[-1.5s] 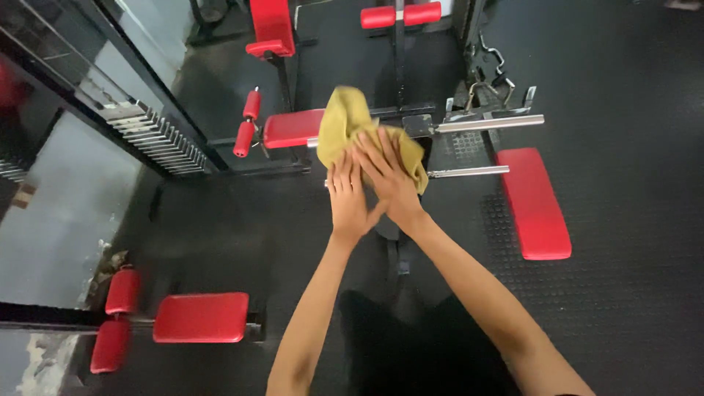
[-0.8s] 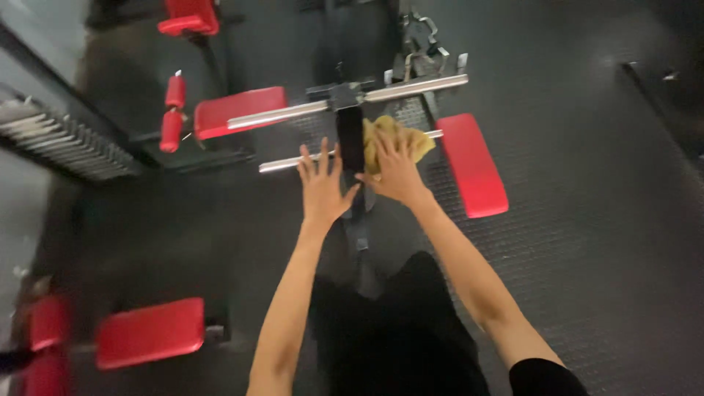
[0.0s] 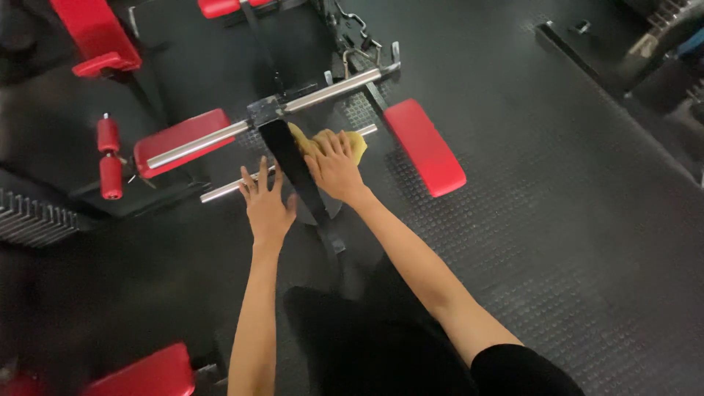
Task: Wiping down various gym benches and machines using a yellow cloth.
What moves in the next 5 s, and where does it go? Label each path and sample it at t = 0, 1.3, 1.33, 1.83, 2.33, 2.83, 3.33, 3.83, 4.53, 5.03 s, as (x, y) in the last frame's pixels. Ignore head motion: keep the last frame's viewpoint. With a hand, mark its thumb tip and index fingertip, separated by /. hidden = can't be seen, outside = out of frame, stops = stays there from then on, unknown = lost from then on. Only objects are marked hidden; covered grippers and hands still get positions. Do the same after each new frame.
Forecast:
yellow cloth: (328, 146) (328, 146) (327, 144) (258, 183) (241, 180) (282, 169) (263, 108) (311, 102) (308, 153) (303, 119)
left hand: (293, 198)/(279, 165) (293, 210)/(283, 174) (292, 210)/(282, 171) (230, 213)/(213, 188) (245, 212)/(229, 198) (292, 185)/(252, 154) (218, 113)/(202, 76) unknown
right hand: (304, 157)/(310, 148) (333, 168)/(321, 150) (331, 169)/(318, 148) (269, 190)/(244, 164) (257, 182)/(240, 169) (300, 171)/(274, 150) (240, 123)/(233, 107) (240, 90)/(246, 87) (283, 175)/(277, 158) (274, 155)/(275, 138)

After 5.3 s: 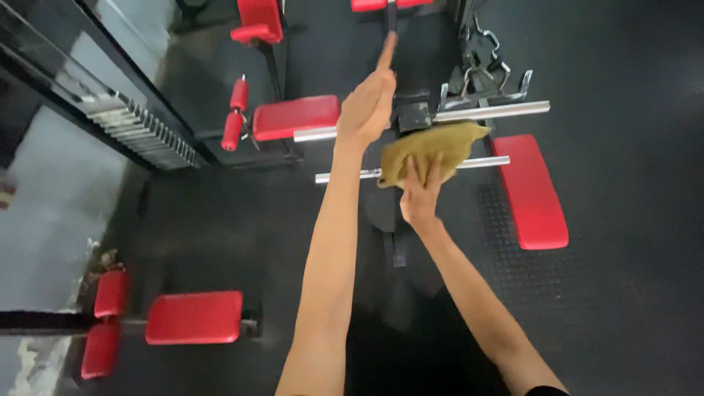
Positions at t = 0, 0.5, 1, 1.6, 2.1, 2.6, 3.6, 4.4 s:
yellow cloth: (429, 152) (424, 117) (442, 115) (483, 121) (490, 110) (486, 108) (505, 106) (502, 110)
left hand: (390, 73)/(390, 39) (383, 63)/(358, 17) (381, 62)/(357, 18) (411, 66)/(380, 22) (409, 65)/(377, 33) (403, 64)/(381, 81) (396, 67)/(386, 89) (390, 63)/(381, 86)
right hand: (406, 172)/(404, 151) (395, 100)/(411, 114) (414, 117)/(412, 92) (451, 112)/(458, 102) (446, 100)/(460, 109) (442, 139)/(454, 95) (454, 126)/(466, 116) (459, 124)/(469, 107)

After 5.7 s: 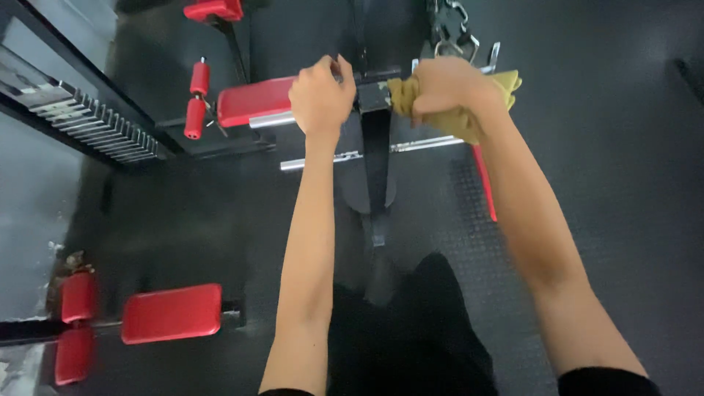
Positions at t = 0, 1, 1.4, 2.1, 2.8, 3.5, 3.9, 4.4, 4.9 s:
yellow cloth: (456, 105) (492, 87) (465, 136) (414, 151) (419, 147) (423, 152) (485, 153) (356, 110) (339, 114)
left hand: (336, 57)/(332, 74) (323, 61)/(326, 87) (325, 64)/(324, 85) (326, 67)/(325, 88) (323, 67)/(326, 91) (327, 73)/(328, 94) (343, 70)/(335, 93) (312, 52)/(343, 63) (350, 131)/(348, 53)
right hand: (421, 114)/(429, 93) (467, 86)/(462, 74) (438, 174)/(466, 141) (390, 179)/(394, 143) (387, 161)/(393, 145) (396, 169)/(396, 144) (466, 167)/(467, 131) (360, 121)/(363, 104) (342, 93)/(372, 101)

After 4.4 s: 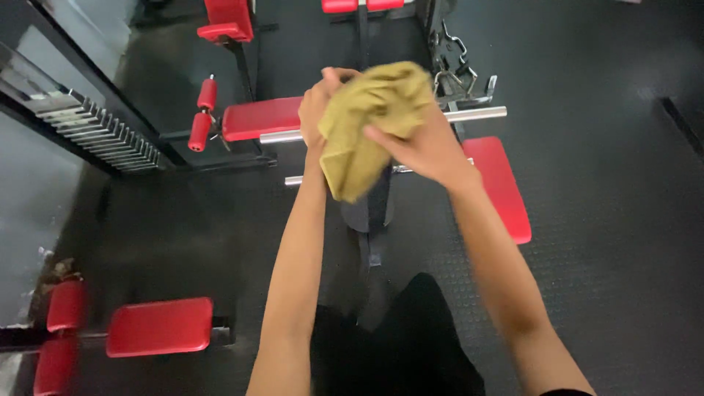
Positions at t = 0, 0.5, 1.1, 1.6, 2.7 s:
yellow cloth: (372, 123) (354, 127) (303, 126) (339, 121) (294, 126)
left hand: (335, 69)/(359, 81) (364, 143)/(369, 71) (309, 145)/(308, 101) (348, 132)/(353, 95) (304, 136)/(311, 100)
right hand: (376, 133)/(379, 118) (357, 108)/(384, 117) (381, 72)/(392, 100) (384, 87)/(391, 92) (378, 86)/(387, 106)

